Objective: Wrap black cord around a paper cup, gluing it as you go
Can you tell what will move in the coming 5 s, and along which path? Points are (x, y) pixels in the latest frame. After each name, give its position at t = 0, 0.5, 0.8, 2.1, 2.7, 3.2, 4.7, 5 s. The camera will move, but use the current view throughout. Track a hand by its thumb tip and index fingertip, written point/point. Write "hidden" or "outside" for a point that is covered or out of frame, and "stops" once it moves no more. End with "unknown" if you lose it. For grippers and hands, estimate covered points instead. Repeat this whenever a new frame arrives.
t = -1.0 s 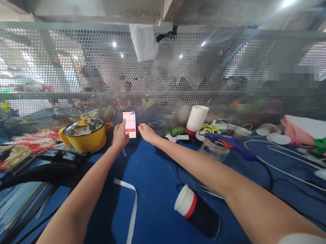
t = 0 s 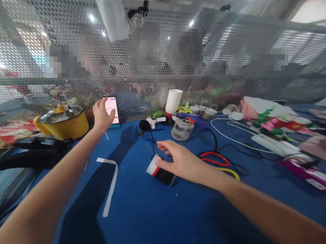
paper cup wrapped in black cord: (161, 171) (169, 190) (175, 211) (172, 199) (169, 202) (167, 201) (160, 199) (161, 198)
blue hot glue gun: (194, 119) (194, 119) (194, 119) (194, 119) (191, 114) (201, 124) (197, 197) (198, 198)
black cord: (153, 142) (174, 162) (173, 176) (171, 162) (163, 164) (162, 163) (155, 165) (155, 164)
left hand: (115, 111)/(108, 99) (174, 187)/(166, 194) (186, 229)/(182, 221) (177, 185)/(170, 197) (171, 197)/(167, 214) (166, 192)/(165, 208) (156, 183)/(161, 198) (157, 184)/(161, 197)
right hand: (156, 162)/(154, 145) (172, 206)/(168, 176) (187, 201)/(172, 186) (190, 145)/(188, 147) (189, 121)/(187, 120) (196, 136)/(200, 124) (195, 212)/(202, 210) (196, 215)/(200, 209)

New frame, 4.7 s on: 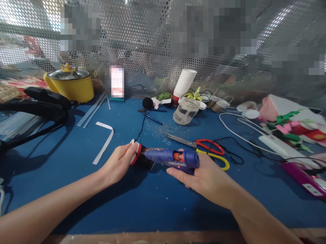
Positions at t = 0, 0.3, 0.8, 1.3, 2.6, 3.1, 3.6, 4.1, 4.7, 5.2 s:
blue hot glue gun: (173, 159) (174, 160) (174, 157) (176, 155) (178, 152) (178, 148) (177, 154) (172, 162) (177, 147) (176, 138)
right hand: (167, 168)/(174, 169) (167, 170)/(173, 169) (169, 166)/(174, 169) (169, 164)/(176, 168) (170, 163)/(178, 170) (170, 159)/(178, 167) (170, 165)/(174, 169) (167, 172)/(172, 174) (170, 158)/(172, 162) (171, 151)/(173, 150)

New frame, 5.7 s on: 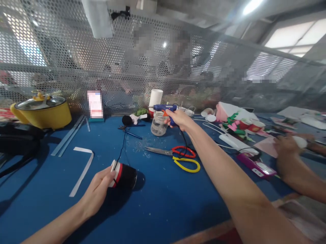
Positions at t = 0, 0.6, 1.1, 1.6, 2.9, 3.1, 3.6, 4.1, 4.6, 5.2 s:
paper cup wrapped in black cord: (124, 176) (127, 177) (129, 175) (136, 183) (134, 188) (133, 186) (128, 173) (125, 178) stops
blue hot glue gun: (167, 110) (165, 118) (165, 118) (165, 118) (165, 118) (165, 118) (165, 118) (165, 118) (166, 114) (169, 104)
black cord: (123, 143) (124, 146) (136, 156) (137, 159) (128, 147) (128, 147) (123, 145) (122, 149) (124, 145) (123, 146)
left hand: (116, 168)/(120, 181) (120, 173)/(124, 185) (123, 177)/(130, 178) (128, 190)/(130, 197) (125, 195)/(127, 199) (123, 194)/(129, 195) (123, 183)/(132, 175) (124, 171)/(126, 174) (123, 173)/(125, 180) (122, 171)/(121, 183)
right hand: (165, 112)/(164, 119) (127, 152)/(132, 165) (138, 140)/(137, 147) (135, 144)/(135, 151) (125, 165)/(131, 172) (123, 166)/(131, 173) (135, 176)/(129, 161) (130, 191)/(127, 166) (172, 109)/(173, 115) (167, 113)/(167, 114)

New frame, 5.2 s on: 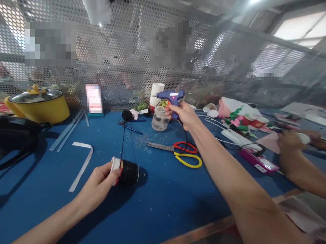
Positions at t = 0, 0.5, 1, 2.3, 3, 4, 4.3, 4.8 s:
blue hot glue gun: (172, 98) (151, 152) (152, 166) (152, 172) (154, 166) (155, 160) (155, 160) (156, 164)
left hand: (122, 166)/(121, 179) (119, 164)/(123, 172) (120, 163)/(126, 171) (121, 166)/(127, 171) (121, 167)/(125, 175) (122, 168)/(124, 179) stops
right hand: (169, 107)/(169, 108) (152, 166)/(154, 168) (151, 177)/(155, 180) (153, 180)/(162, 185) (154, 175)/(162, 181) stops

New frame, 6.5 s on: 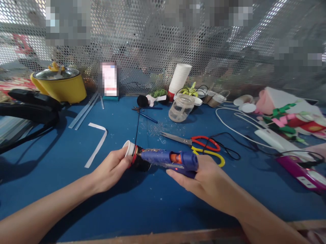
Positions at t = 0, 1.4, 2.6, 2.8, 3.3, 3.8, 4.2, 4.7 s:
paper cup wrapped in black cord: (138, 157) (138, 158) (138, 158) (138, 156) (137, 157) (139, 157) (140, 158) (143, 163)
blue hot glue gun: (172, 160) (170, 148) (173, 151) (184, 130) (190, 93) (190, 97) stops
black cord: (138, 127) (138, 126) (137, 126) (138, 126) (136, 123) (136, 126) (138, 127) (148, 140)
left hand: (134, 153)/(135, 164) (133, 155)/(132, 166) (133, 154)/(135, 164) (132, 154)/(133, 163) (134, 152)/(136, 160) (134, 154)/(134, 164) (136, 156)/(135, 166) (138, 155)/(144, 158)
right hand: (170, 170)/(178, 176) (167, 160)/(172, 165) (170, 164)/(177, 171) (180, 143)/(178, 146) (188, 93)/(185, 100) (179, 99)/(176, 103) (148, 131)/(151, 145) (146, 136)/(149, 140)

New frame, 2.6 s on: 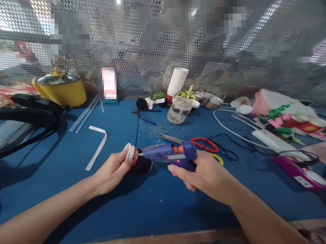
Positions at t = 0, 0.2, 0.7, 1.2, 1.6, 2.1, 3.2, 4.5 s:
paper cup wrapped in black cord: (139, 159) (139, 158) (137, 158) (139, 159) (141, 160) (144, 165) (149, 169) (136, 154)
blue hot glue gun: (172, 152) (183, 131) (188, 96) (188, 100) stops
black cord: (138, 129) (138, 128) (136, 126) (136, 129) (138, 130) (148, 142) (143, 130) (132, 124)
left hand: (134, 156)/(135, 166) (133, 155)/(133, 165) (134, 154)/(136, 162) (134, 155)/(134, 165) (136, 157)/(135, 167) (138, 156)/(144, 160) (140, 167)/(137, 179) (130, 156)/(141, 157)
right hand: (169, 165)/(177, 172) (179, 145)/(177, 148) (186, 96)/(184, 102) (177, 102)/(174, 106) (148, 133)/(151, 147) (146, 138)/(149, 142) (142, 145)/(147, 151) (144, 140)/(134, 149)

